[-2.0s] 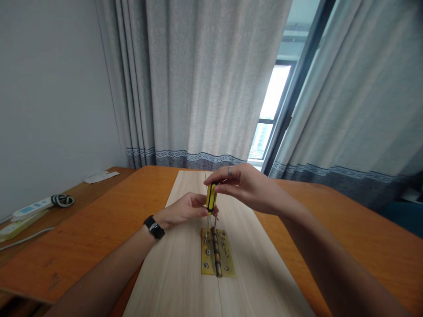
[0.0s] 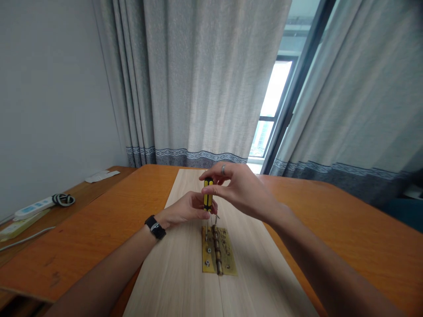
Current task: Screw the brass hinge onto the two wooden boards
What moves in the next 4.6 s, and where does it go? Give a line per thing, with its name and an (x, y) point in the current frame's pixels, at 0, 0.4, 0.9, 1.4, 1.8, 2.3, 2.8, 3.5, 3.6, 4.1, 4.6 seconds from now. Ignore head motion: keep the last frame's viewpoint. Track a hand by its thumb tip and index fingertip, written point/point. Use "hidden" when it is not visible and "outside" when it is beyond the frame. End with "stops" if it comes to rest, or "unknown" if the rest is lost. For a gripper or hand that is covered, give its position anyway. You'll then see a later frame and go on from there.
yellow and black screwdriver: (208, 203) (208, 201) (208, 201) (208, 200) (207, 201) (211, 200) (210, 200) (210, 198) (210, 198) (210, 194) (216, 180)
left hand: (213, 219)/(215, 211) (209, 209)/(216, 210) (207, 208)/(219, 212) (208, 210)/(219, 212) (210, 215)/(217, 212) (213, 220)/(216, 221) (216, 224)/(211, 215) (214, 226)/(213, 228) (214, 226)/(213, 227) (215, 221)/(213, 224) (206, 193)/(210, 195)
right hand: (202, 188)/(199, 182) (212, 187)/(196, 176) (215, 183)/(199, 177) (213, 185)/(200, 180) (200, 189)/(199, 170) (218, 188)/(196, 177) (203, 189)/(199, 181) (213, 184)/(198, 167) (208, 184)/(200, 167) (208, 187)/(203, 171) (216, 172)/(213, 160)

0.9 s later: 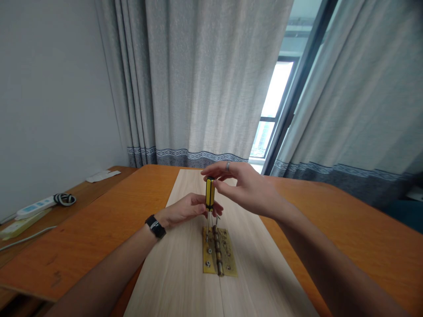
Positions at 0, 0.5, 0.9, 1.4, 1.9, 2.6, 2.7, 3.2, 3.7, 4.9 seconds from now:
yellow and black screwdriver: (210, 201) (209, 201) (209, 201) (213, 201) (211, 200) (211, 198) (211, 198) (211, 194) (217, 180) (221, 179)
small metal screw: (208, 238) (208, 238) (208, 237) (208, 237) (208, 236) (207, 236) (208, 236) (208, 235) hidden (192, 223)
left hand: (208, 209)/(220, 212) (209, 211)/(221, 212) (212, 215)/(219, 212) (214, 221)/(217, 222) (217, 224)/(212, 216) (215, 226)/(215, 228) (215, 226)/(214, 228) (216, 222)/(214, 224) (208, 194)/(211, 196) (206, 201)/(212, 202)
right hand: (217, 183)/(200, 177) (215, 185)/(201, 181) (202, 189)/(200, 170) (220, 189)/(198, 177) (204, 189)/(201, 181) (215, 185)/(200, 167) (209, 184)/(202, 167) (209, 187)/(204, 172) (217, 172)/(215, 160) (220, 172)/(220, 162)

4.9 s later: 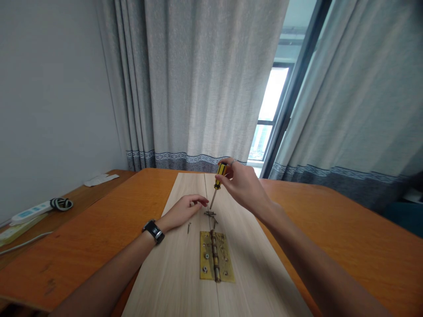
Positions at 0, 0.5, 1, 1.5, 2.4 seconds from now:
yellow and black screwdriver: (218, 182) (217, 183) (217, 188) (215, 199) (203, 219)
left hand: (203, 204)/(209, 205) (193, 196)/(197, 199) (192, 219)/(192, 222) (208, 218)/(210, 217) (208, 227)/(214, 227)
right hand: (217, 176)/(217, 166) (215, 176)/(216, 167) (213, 181)/(213, 168) (209, 193)/(206, 177) (200, 215)/(196, 207)

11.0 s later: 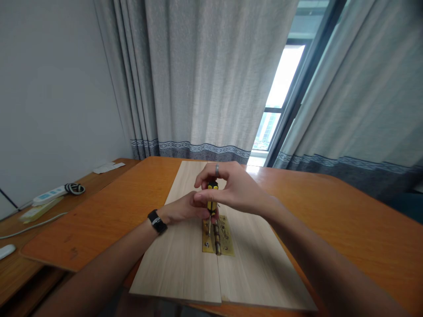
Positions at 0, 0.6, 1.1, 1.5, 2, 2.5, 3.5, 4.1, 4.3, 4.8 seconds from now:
yellow and black screwdriver: (211, 204) (208, 203) (203, 207) (207, 202) (206, 202) (209, 201) (213, 201) (210, 200) (209, 199) (214, 201)
small metal screw: (210, 235) (215, 233) (216, 233) (215, 232) (218, 234) stops
left hand: (213, 216)/(215, 218) (209, 213)/(214, 211) (205, 221)/(212, 219) (213, 214)/(210, 217) (213, 216)/(211, 212) (209, 215)/(213, 213) (208, 209)/(220, 213) (207, 210)/(219, 211) (210, 213)/(217, 215) (210, 212)/(220, 215)
right hand: (193, 199)/(198, 190) (192, 191)/(191, 186) (195, 199)/(188, 191) (192, 198)/(188, 186) (198, 197)/(188, 182) (209, 193)/(193, 186) (217, 189)/(197, 187) (214, 191)/(193, 180) (211, 197)/(194, 183) (215, 188)/(195, 184)

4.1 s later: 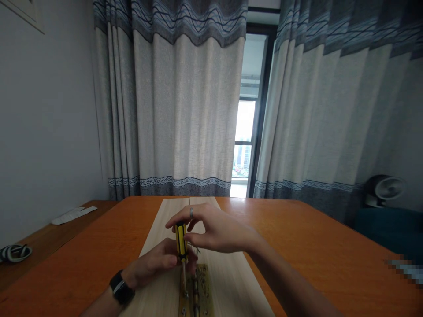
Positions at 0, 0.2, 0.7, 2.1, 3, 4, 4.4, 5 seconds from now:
yellow and black screwdriver: (182, 250) (181, 250) (185, 251) (187, 249) (187, 241) (192, 230) (199, 207) (202, 210)
small metal screw: (186, 295) (186, 295) (186, 297) (186, 298) (183, 289) (185, 283) (183, 238) hidden
left hand: (178, 264)/(194, 261) (183, 267)/(192, 267) (182, 265)/(195, 267) (191, 276)/(194, 274) (193, 272)/(192, 270) (196, 284)/(197, 280) (188, 245)/(189, 245) (186, 248)/(188, 251)
right hand: (184, 240)/(164, 230) (181, 247)/(164, 234) (185, 237)/(164, 236) (191, 236)/(171, 233) (186, 225)/(171, 221) (190, 214)/(179, 211) (202, 192)/(196, 191) (202, 195)/(195, 196)

